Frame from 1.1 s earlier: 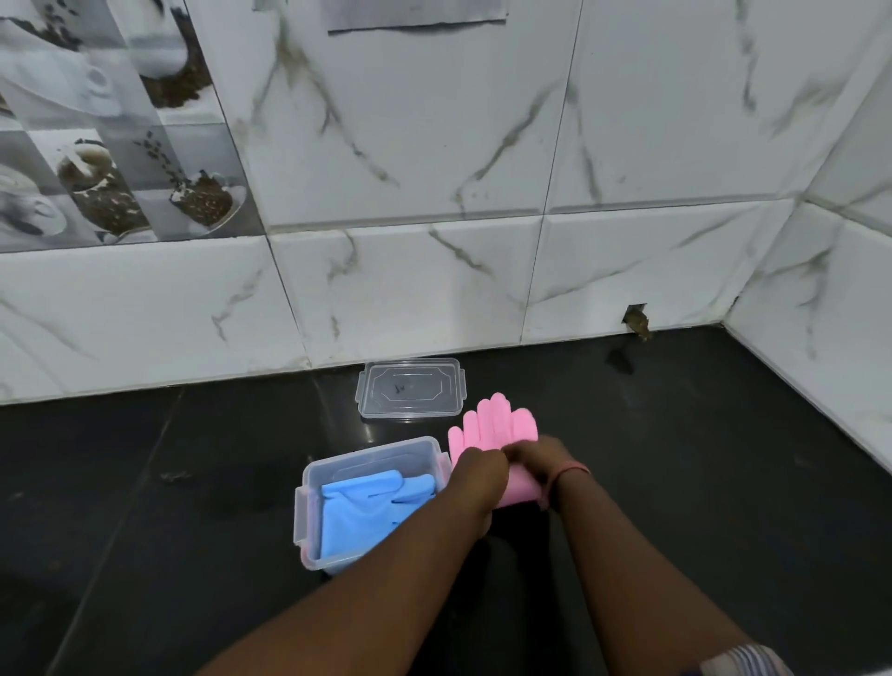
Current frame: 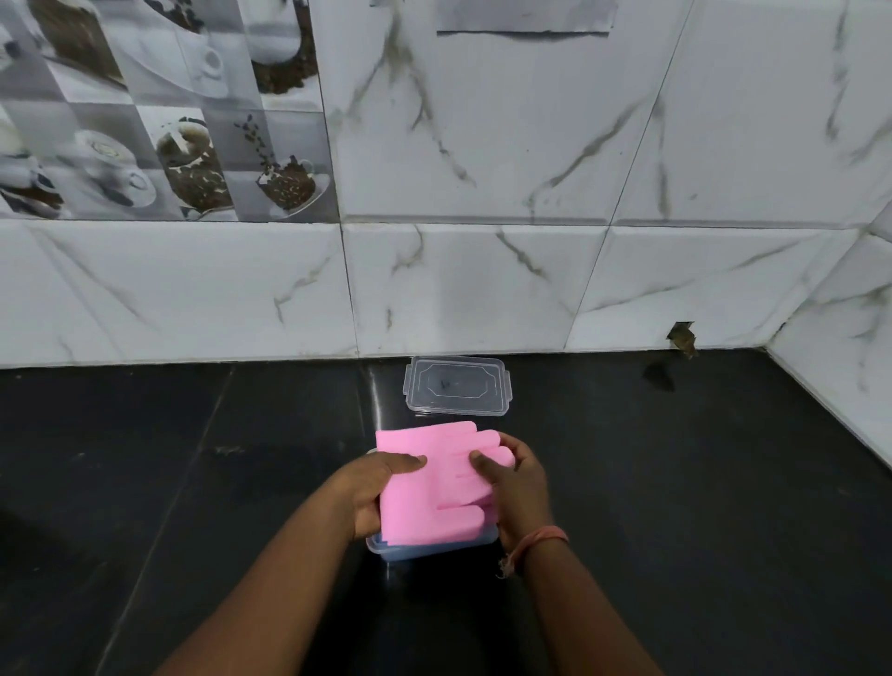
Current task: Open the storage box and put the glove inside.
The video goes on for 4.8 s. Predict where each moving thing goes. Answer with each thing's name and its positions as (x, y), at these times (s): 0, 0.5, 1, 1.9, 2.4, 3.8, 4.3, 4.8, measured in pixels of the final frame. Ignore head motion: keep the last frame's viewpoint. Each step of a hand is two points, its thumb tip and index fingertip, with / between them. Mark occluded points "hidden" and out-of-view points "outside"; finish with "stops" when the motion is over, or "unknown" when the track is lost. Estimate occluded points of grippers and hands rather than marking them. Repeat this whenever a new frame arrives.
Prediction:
left hand: (428, 473)/(429, 471) (400, 480)/(393, 436) (426, 531)/(416, 445) (415, 523)/(399, 457) (395, 512)/(398, 468) (392, 493)/(397, 460) (405, 388)/(413, 391) (406, 338)/(408, 365)
right hand: (473, 461)/(486, 441) (470, 462)/(478, 440) (463, 524)/(440, 425) (462, 511)/(436, 453) (463, 493)/(463, 467) (451, 490)/(443, 452) (465, 382)/(483, 374) (476, 352)/(502, 368)

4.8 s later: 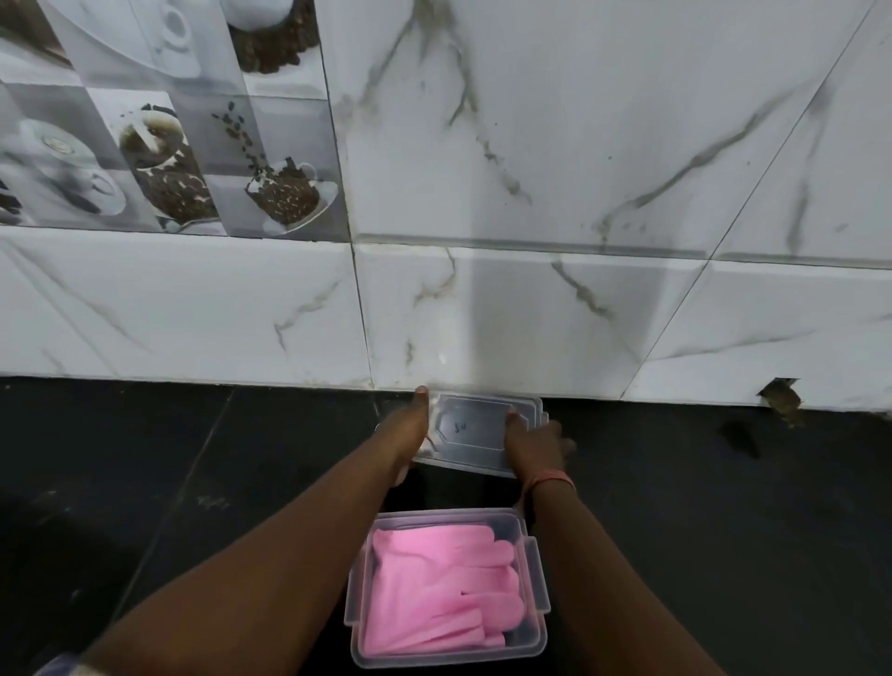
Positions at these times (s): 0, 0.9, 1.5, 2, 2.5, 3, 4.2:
pink rubber glove: (440, 588) (440, 588) (440, 588) (444, 583) (436, 589) (435, 588) (460, 416)
clear plastic storage box: (446, 588) (446, 588) (446, 588) (451, 575) (443, 575) (441, 575) (461, 418)
clear plastic lid: (478, 433) (444, 587) (445, 579) (450, 572) (442, 576) (439, 576) (462, 411)
left hand: (426, 385)/(428, 411) (368, 599)/(355, 522) (364, 526)/(372, 532) (368, 507)/(375, 551) (369, 508)/(359, 557) (379, 584)/(351, 533) (393, 427)/(404, 404)
right hand: (512, 407)/(544, 425) (519, 567)/(531, 520) (522, 535)/(506, 524) (505, 540)/(508, 559) (522, 535)/(526, 531) (521, 534)/(531, 522) (527, 427)/(531, 396)

